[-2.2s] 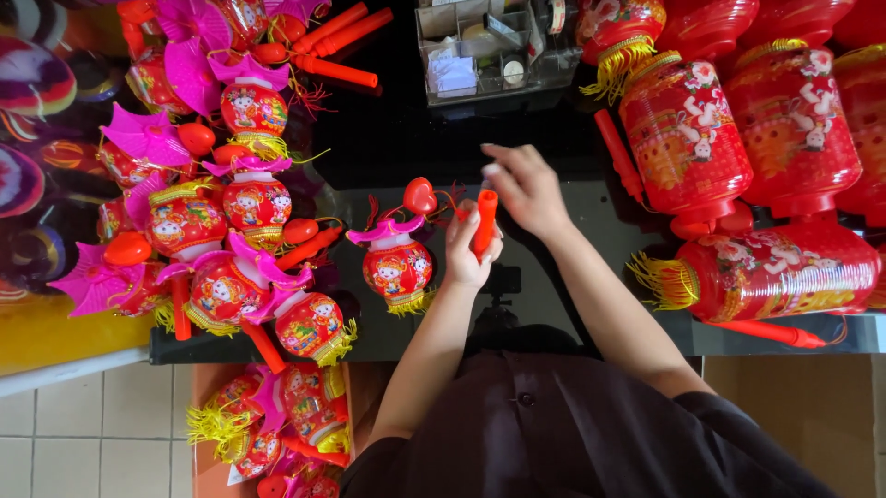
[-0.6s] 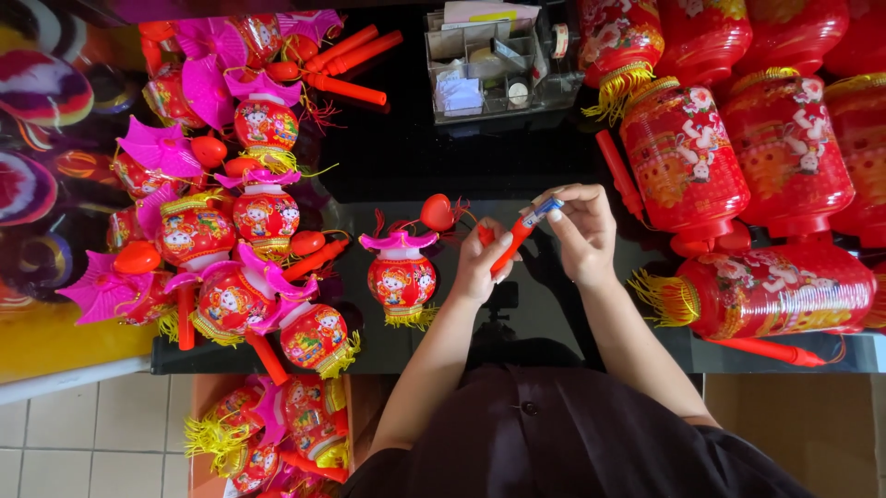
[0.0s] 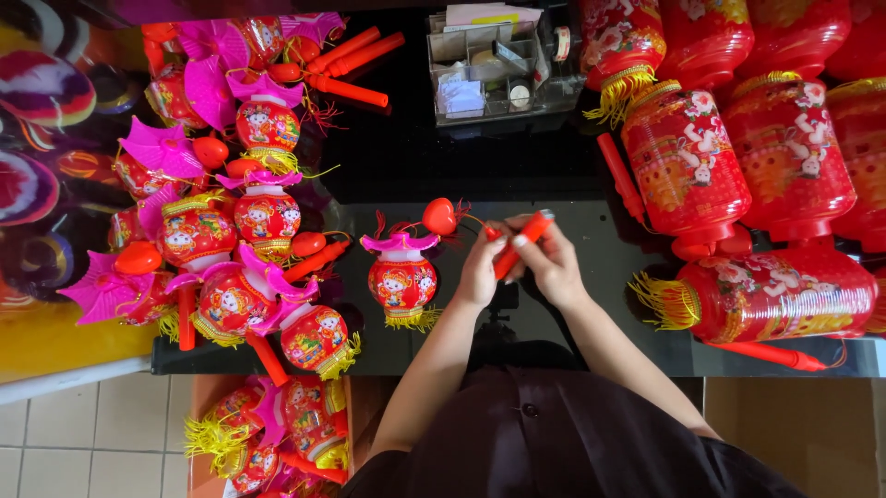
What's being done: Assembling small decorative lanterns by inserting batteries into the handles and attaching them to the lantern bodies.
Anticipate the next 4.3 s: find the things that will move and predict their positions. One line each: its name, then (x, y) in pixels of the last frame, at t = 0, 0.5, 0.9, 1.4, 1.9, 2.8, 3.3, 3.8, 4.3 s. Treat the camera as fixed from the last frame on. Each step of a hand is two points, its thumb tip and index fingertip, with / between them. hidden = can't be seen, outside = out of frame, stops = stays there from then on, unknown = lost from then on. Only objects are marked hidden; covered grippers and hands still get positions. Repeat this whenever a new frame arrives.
left hand: (503, 237)/(508, 236) (493, 224)/(494, 207) stops
right hand: (522, 237)/(516, 219) (524, 250)/(542, 211) (506, 256)/(521, 233) (514, 247)/(525, 232) (515, 257)/(528, 242) (515, 253)/(526, 232) (515, 253)/(524, 237) (518, 255)/(519, 246) (515, 259)/(526, 235)

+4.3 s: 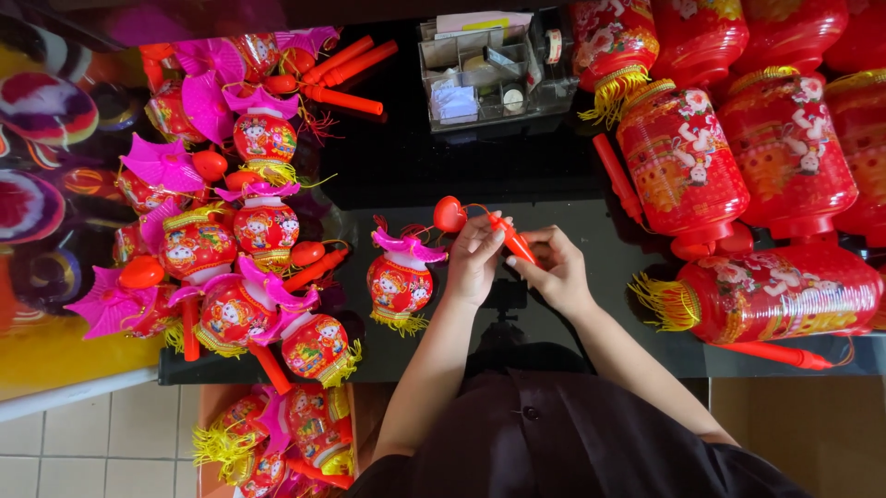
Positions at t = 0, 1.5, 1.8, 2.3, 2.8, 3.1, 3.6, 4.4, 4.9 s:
small red lantern with pink roof: (400, 282) (400, 282) (400, 282) (400, 282) (417, 274) (453, 257) (461, 256) (466, 258) (476, 269)
red tube lantern handle: (518, 245) (521, 259) (520, 258) (527, 252) (541, 246) (547, 246) (551, 236) stops
left hand: (501, 233)/(496, 212) (512, 235)/(506, 225) (513, 235)/(506, 225) (521, 267)/(509, 244) (431, 279)/(395, 240) (427, 239)/(437, 242) (422, 237)/(452, 239) (425, 241)/(457, 244) (442, 256)/(462, 251)
right hand: (512, 262)/(522, 238) (517, 255)/(507, 263) (516, 252)/(511, 267) (528, 245)/(515, 256) (543, 238)/(525, 246) (548, 230)/(528, 234) (555, 225)/(536, 237) (557, 220)/(538, 233) (558, 219)/(535, 227)

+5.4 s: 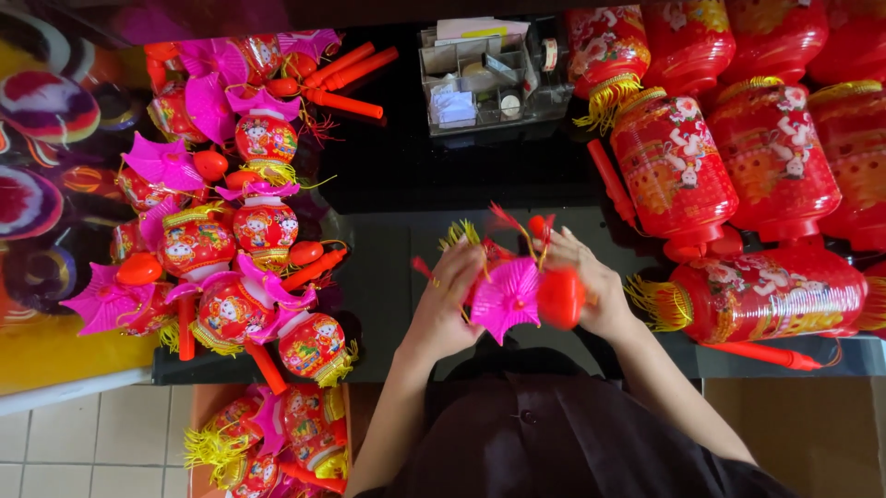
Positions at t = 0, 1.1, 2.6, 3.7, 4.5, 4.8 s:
small red lantern with pink roof: (496, 286) (490, 281) (425, 266) stops
red tube lantern handle: (550, 256) (565, 283) (543, 253) (551, 257) stops
left hand: (501, 301)/(487, 253) (486, 300)/(478, 270) (512, 230)/(515, 227) (505, 230)/(512, 223) stops
right hand: (544, 297)/(541, 259) (559, 247)/(544, 245) (558, 271)/(563, 256) (558, 278)/(567, 270) (563, 265)/(575, 263) (559, 270)/(566, 275)

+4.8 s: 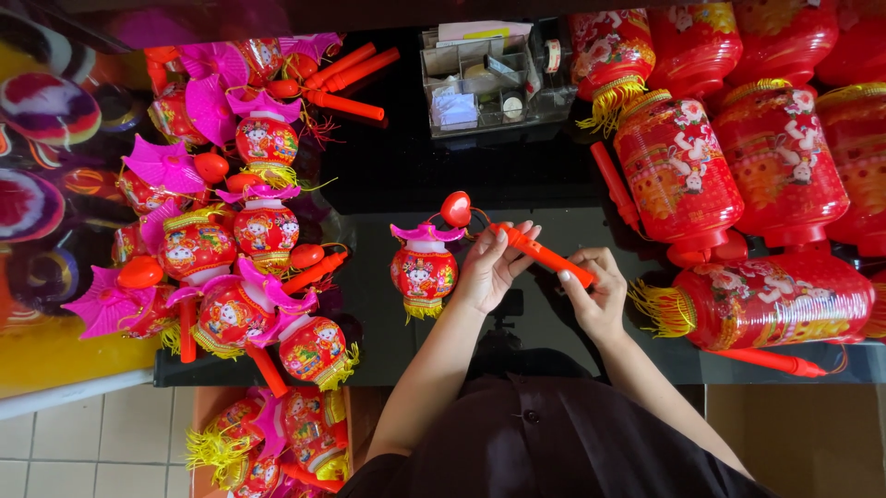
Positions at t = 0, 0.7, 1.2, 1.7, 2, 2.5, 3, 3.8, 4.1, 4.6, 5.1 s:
red tube lantern handle: (552, 259) (554, 259) (548, 271) (510, 297) (527, 249) (531, 247) (525, 244) (566, 216) (553, 258) (529, 268) (530, 263)
blue and white battery: hidden hidden (509, 238) (493, 253) (497, 268) (501, 264) (508, 252) (519, 232) stops
blue and white battery: hidden hidden hidden hidden hidden hidden (515, 255) (543, 228) (554, 218) stops
left hand: (502, 232)/(509, 225) (503, 232)/(510, 225) (491, 223)/(504, 220) (479, 222)/(498, 221) (494, 225)/(517, 227) (491, 223)/(509, 223) (487, 225)/(509, 221) (502, 232)/(500, 225) (500, 231)/(504, 222) (489, 228)/(498, 217) (494, 234)/(497, 218)
right hand: (560, 275)/(567, 279) (563, 269)/(572, 268) (549, 288)/(559, 279) (513, 320)/(504, 314) (525, 238)/(537, 243) (512, 262)/(530, 248) (507, 271)/(523, 248) (554, 217)/(560, 195) (558, 270)/(564, 255) (532, 282)/(544, 274) (539, 277)/(550, 271)

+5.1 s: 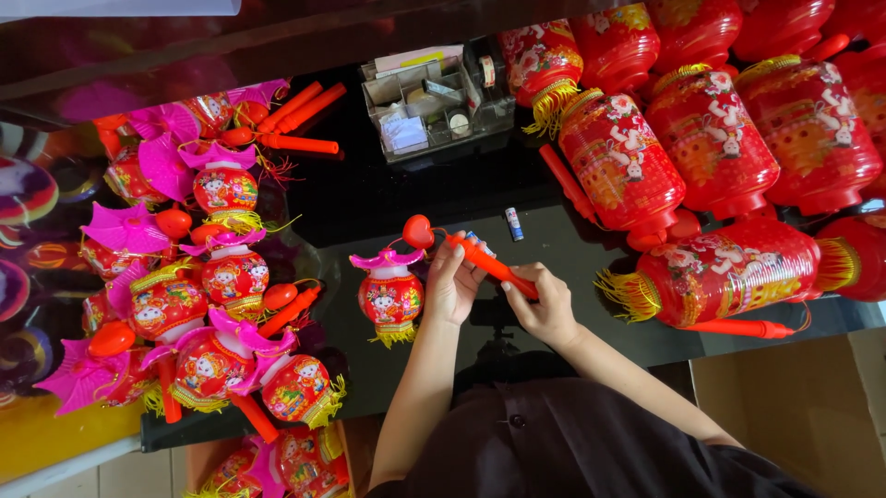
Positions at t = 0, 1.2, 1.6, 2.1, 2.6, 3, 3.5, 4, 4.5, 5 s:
left hand: (461, 248)/(462, 232) (471, 248)/(467, 227) (471, 249)/(466, 230) (473, 250)/(471, 228) (472, 251)/(470, 230) (472, 250)/(469, 231) (473, 251)/(470, 233) (473, 251)/(470, 233) (474, 251)/(471, 234) (481, 257)/(475, 235)

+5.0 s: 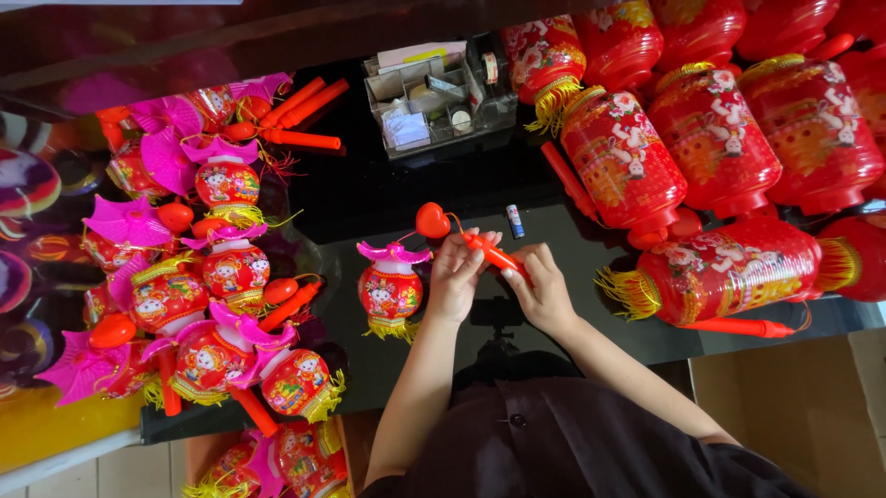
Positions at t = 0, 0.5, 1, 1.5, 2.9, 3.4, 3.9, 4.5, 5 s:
small red lantern with pink roof: (390, 289) (402, 283) (401, 317) (225, 350) (222, 495) stops
red tube lantern handle: (501, 260) (498, 285) (488, 238) (235, 323) outside stops
small red lantern with pink roof: (213, 357) (213, 357) (213, 357) (213, 357) (140, 486) (172, 485) (335, 365) (413, 308) (386, 323)
left hand: (481, 252)/(476, 231) (450, 331)/(422, 290) (434, 362)/(359, 256) (230, 344)/(190, 356) (277, 404)/(234, 405) (349, 454)/(249, 396) (412, 375)/(316, 307) (361, 311)/(345, 307) (435, 353)/(343, 262)
right hand: (505, 271)/(508, 261) (517, 299)/(505, 274) (520, 251)/(514, 217) (275, 324)/(258, 294) (421, 313)/(411, 309) (418, 339)/(407, 272) (433, 351)/(398, 275) (445, 242)/(440, 231) (450, 254)/(453, 248)

